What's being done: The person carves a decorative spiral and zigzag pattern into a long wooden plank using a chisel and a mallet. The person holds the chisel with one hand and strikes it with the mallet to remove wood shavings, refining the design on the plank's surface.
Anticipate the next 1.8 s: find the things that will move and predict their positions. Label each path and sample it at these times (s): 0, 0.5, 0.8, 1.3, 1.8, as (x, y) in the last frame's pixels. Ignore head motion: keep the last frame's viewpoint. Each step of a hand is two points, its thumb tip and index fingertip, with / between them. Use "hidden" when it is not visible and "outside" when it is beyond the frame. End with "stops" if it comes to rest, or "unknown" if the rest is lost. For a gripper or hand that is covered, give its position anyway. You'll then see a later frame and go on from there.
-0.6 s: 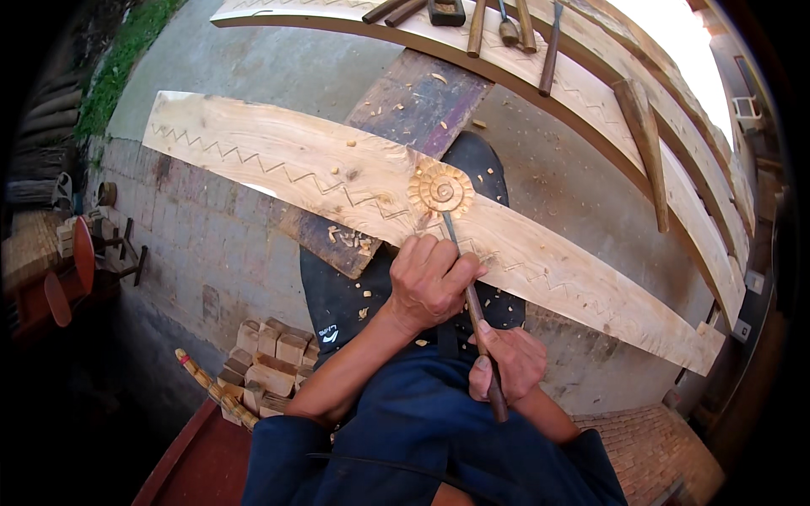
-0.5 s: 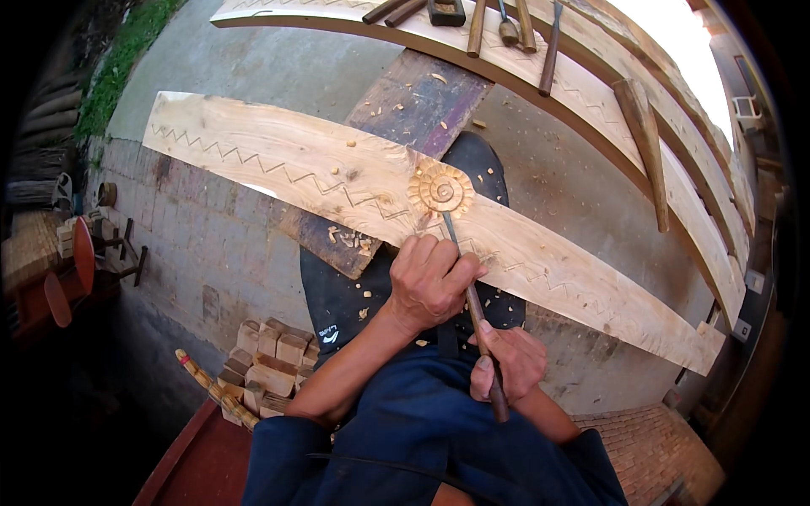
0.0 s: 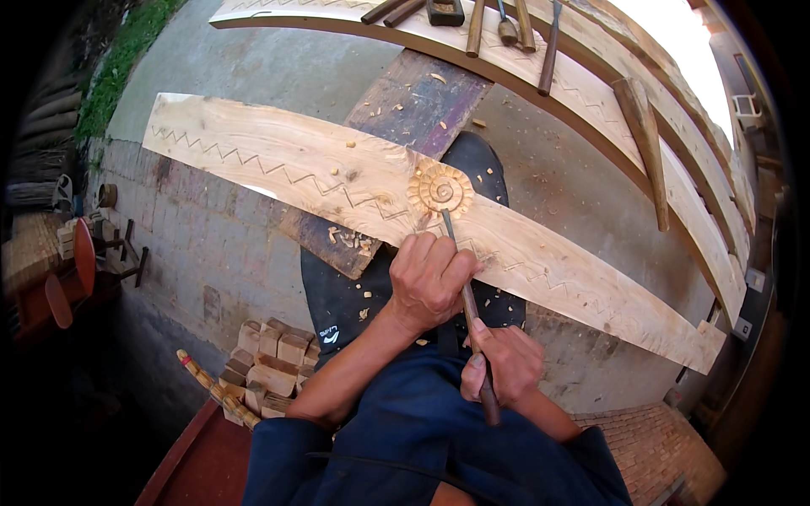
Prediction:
long chisel with dark wooden handle: (472, 316) (441, 308) (510, 285) (525, 248) (493, 301)
left hand: (481, 263)/(463, 263) (456, 261)/(448, 257) (444, 245)/(430, 213) (492, 309)/(504, 285) (468, 274)/(496, 250)
right hand: (478, 351)/(480, 319) (446, 351)/(450, 335) (493, 332)/(502, 310) (518, 309)/(530, 267) (490, 374)/(499, 323)

